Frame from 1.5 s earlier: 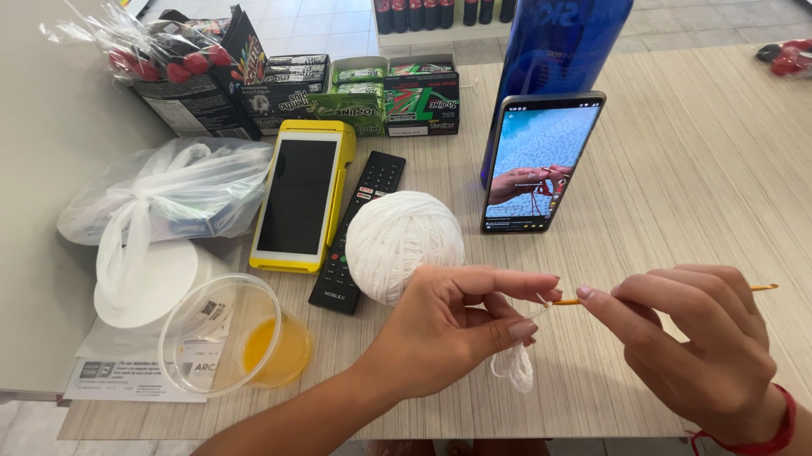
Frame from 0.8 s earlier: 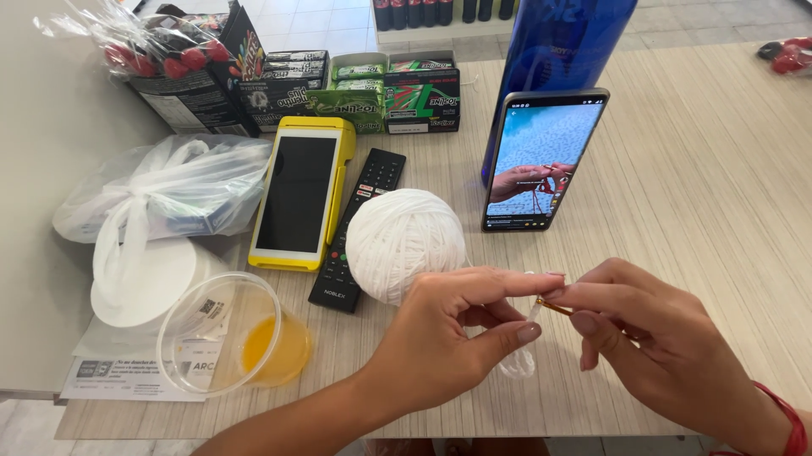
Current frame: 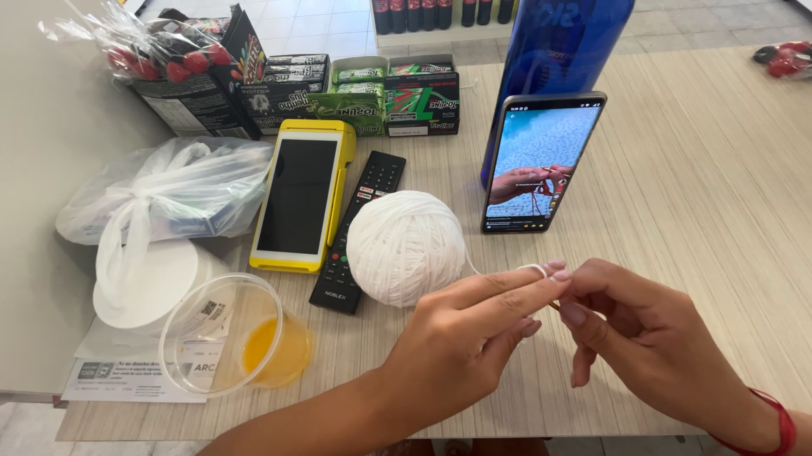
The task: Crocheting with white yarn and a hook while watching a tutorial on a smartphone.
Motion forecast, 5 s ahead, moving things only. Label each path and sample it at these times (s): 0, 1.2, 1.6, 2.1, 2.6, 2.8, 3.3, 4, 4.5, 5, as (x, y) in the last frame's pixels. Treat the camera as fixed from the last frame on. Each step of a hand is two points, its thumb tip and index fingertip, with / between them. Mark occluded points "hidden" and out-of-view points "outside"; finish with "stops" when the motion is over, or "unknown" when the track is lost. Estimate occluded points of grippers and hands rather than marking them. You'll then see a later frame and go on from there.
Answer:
gold crochet hook: (558, 308) (647, 289) (632, 286) (566, 305) (552, 298) (544, 294) (565, 334) (527, 298) (537, 297) (539, 302)
white yarn crochet piece: hidden (510, 352) (500, 353) (515, 346) (514, 340) (518, 337) (514, 349) (503, 350) (514, 345) (517, 344)
left hand: (529, 316)/(563, 279) (529, 324)/(550, 275) (522, 322)/(557, 297) (529, 321)/(556, 284) (529, 318)/(548, 273) (542, 309)/(547, 281) (542, 311)/(543, 297) (529, 309)/(533, 293) (536, 322)/(533, 289) (531, 327)/(537, 285)
right hand: (570, 310)/(549, 305) (626, 270)/(581, 283) (627, 276)/(582, 293) (583, 309)/(566, 293) (568, 309)/(553, 287) (555, 302)/(554, 286) (547, 239)/(546, 189) (541, 327)/(527, 289) (552, 316)/(542, 276) (552, 317)/(530, 295)

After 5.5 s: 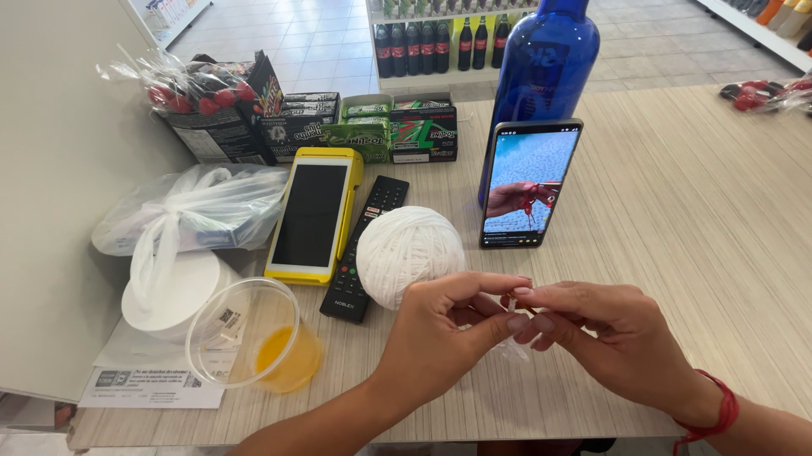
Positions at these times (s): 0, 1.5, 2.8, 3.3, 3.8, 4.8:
gold crochet hook: (525, 304) (554, 287) (550, 278) stops
white yarn crochet piece: (513, 339) (527, 303) (526, 307) stops
left hand: (524, 321)/(528, 283) (564, 338)/(499, 330) (508, 315)/(505, 313) (509, 313)/(498, 315) stops
right hand: (540, 327)/(520, 298) (562, 303)/(546, 278) (569, 299)/(550, 285) stops

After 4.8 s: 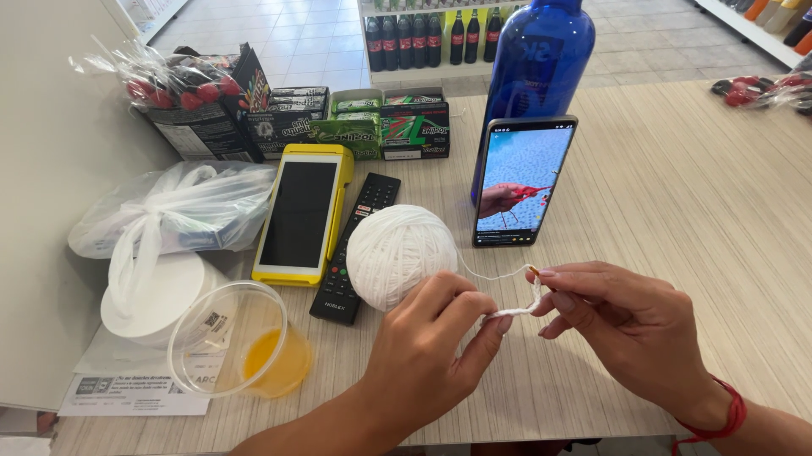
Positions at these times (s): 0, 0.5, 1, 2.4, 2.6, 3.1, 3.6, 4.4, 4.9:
gold crochet hook: (538, 275) (537, 275) (536, 276) (509, 323) (507, 325) (506, 320) (509, 308) (513, 304) (516, 301)
white yarn crochet piece: (516, 310) (515, 311) (516, 312) (496, 317) (496, 317) (493, 317) (497, 308) (517, 309) (518, 311)
left hand: (504, 315)/(487, 316) (505, 316)/(487, 318) (502, 314)/(487, 318) (500, 319)/(488, 326) (497, 319)/(489, 324) (500, 324)/(497, 322) (499, 320)/(499, 314) (505, 301)/(509, 302) (499, 274)/(516, 252)
right hand: (559, 299)/(539, 284) (559, 300)/(540, 286) (557, 303)/(540, 290) (539, 335)/(518, 331) (536, 336)/(514, 331) (539, 329)/(511, 325) (540, 322)/(512, 316) (543, 309)/(518, 292) (547, 314)/(524, 303)

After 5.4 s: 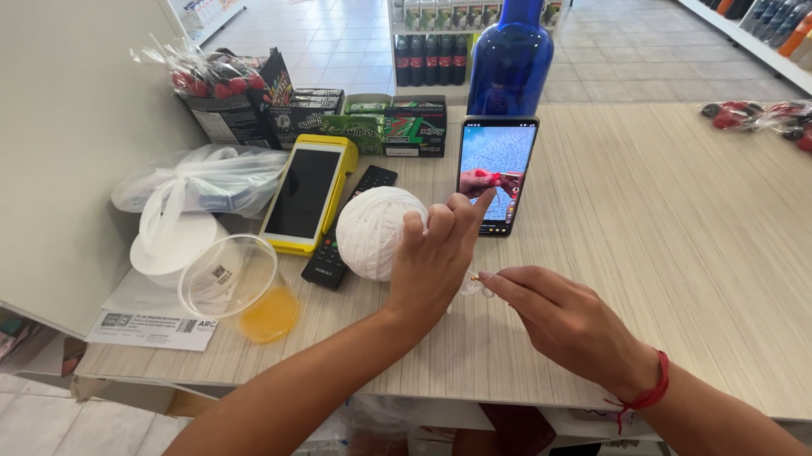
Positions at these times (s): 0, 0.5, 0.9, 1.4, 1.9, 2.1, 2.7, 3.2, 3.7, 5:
gold crochet hook: (480, 277) (484, 272) (492, 261) (501, 265) (500, 264) (498, 263) (496, 265) (497, 266) (488, 292) (489, 271)
white yarn crochet piece: (477, 286) (482, 282) (484, 272) (488, 265) (487, 268) (486, 267) (483, 268) (481, 271) (479, 300) (477, 274)
left hand: (450, 219)/(492, 188) (464, 216)/(496, 181) (491, 281)/(480, 258) (483, 264)/(486, 261) (482, 263)/(492, 263) (472, 259)/(487, 262) (485, 277)/(487, 267) (485, 283)/(476, 255) (460, 265)/(479, 256) (485, 282)/(474, 271)
right hand: (514, 291)/(486, 281) (514, 286)/(490, 274) (511, 280)/(493, 262) (513, 279)/(496, 258) (511, 280)/(496, 258) (512, 280)/(495, 257) (508, 281)/(493, 259) (509, 282)/(494, 260) (509, 297)/(486, 287) (502, 287)/(494, 273)

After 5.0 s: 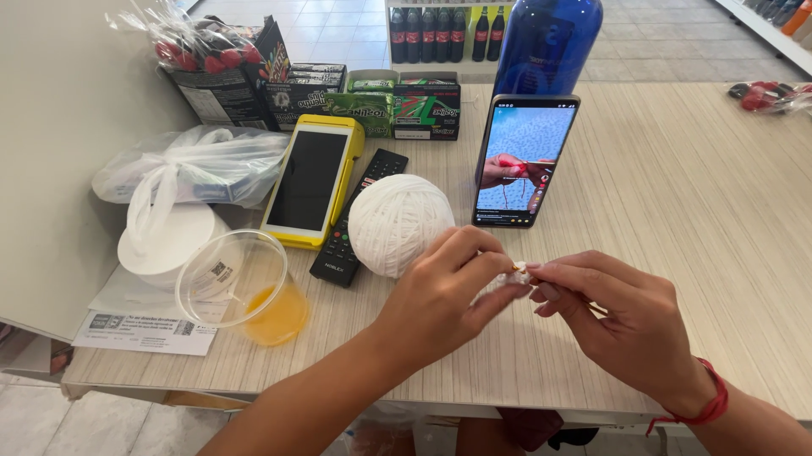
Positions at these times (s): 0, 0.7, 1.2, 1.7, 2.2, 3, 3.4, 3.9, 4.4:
gold crochet hook: (528, 272) (539, 280) (532, 277) (529, 283) (550, 286) (528, 366) (549, 419) outside outside
white yarn crochet piece: (515, 276) (522, 284) (526, 291) (524, 296) (532, 294) (518, 378) (532, 435) outside outside
left hand: (525, 286)/(512, 272) (506, 273)/(509, 280) (511, 285)/(510, 294) (524, 302)/(517, 296) (513, 266)/(498, 180) (488, 402)/(484, 331) (471, 416)/(498, 382) (496, 446)/(494, 454) (513, 445)/(541, 438)
right hand: (542, 290)/(534, 275) (553, 288)/(548, 274) (561, 283)/(539, 277) (555, 294)/(533, 284) (572, 296)/(556, 284) (550, 386)/(528, 364) (564, 430)/(548, 421) outside outside

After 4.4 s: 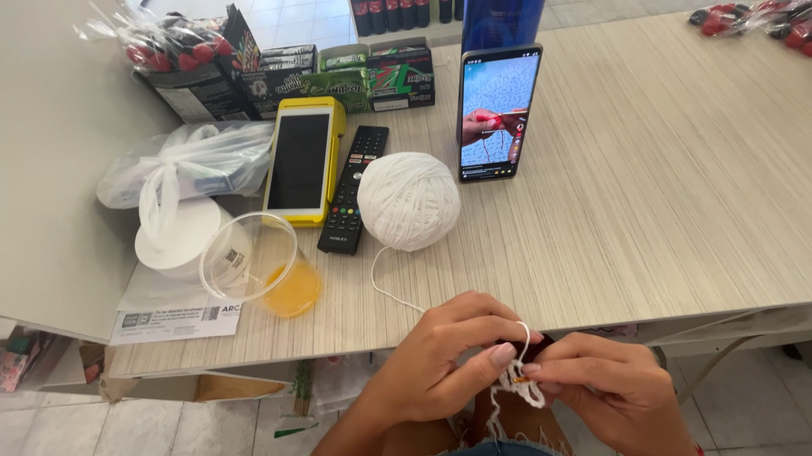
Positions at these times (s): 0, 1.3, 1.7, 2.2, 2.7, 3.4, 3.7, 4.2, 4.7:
gold crochet hook: (524, 379) (530, 318) (525, 315) (513, 316) (514, 317) (516, 316) (507, 313) (508, 312) (520, 307)
white yarn crochet piece: (520, 384) (519, 331) (520, 324) (506, 323) (507, 322) (510, 326) (501, 322) (500, 318) (498, 315)
left hand: (507, 346)/(532, 341) (521, 313)/(525, 313) (508, 296)/(512, 297) (494, 294)/(496, 300) (500, 293)/(500, 296) (505, 295)/(511, 298) (490, 289)/(500, 298) stops
right hand: (550, 381)/(528, 372) (532, 327)/(524, 320) (535, 326)/(528, 321) (519, 321)/(518, 314) (521, 327)/(514, 310) (524, 329)/(518, 313) (514, 325)/(516, 308) (515, 321)/(518, 314) (528, 305)/(525, 304)

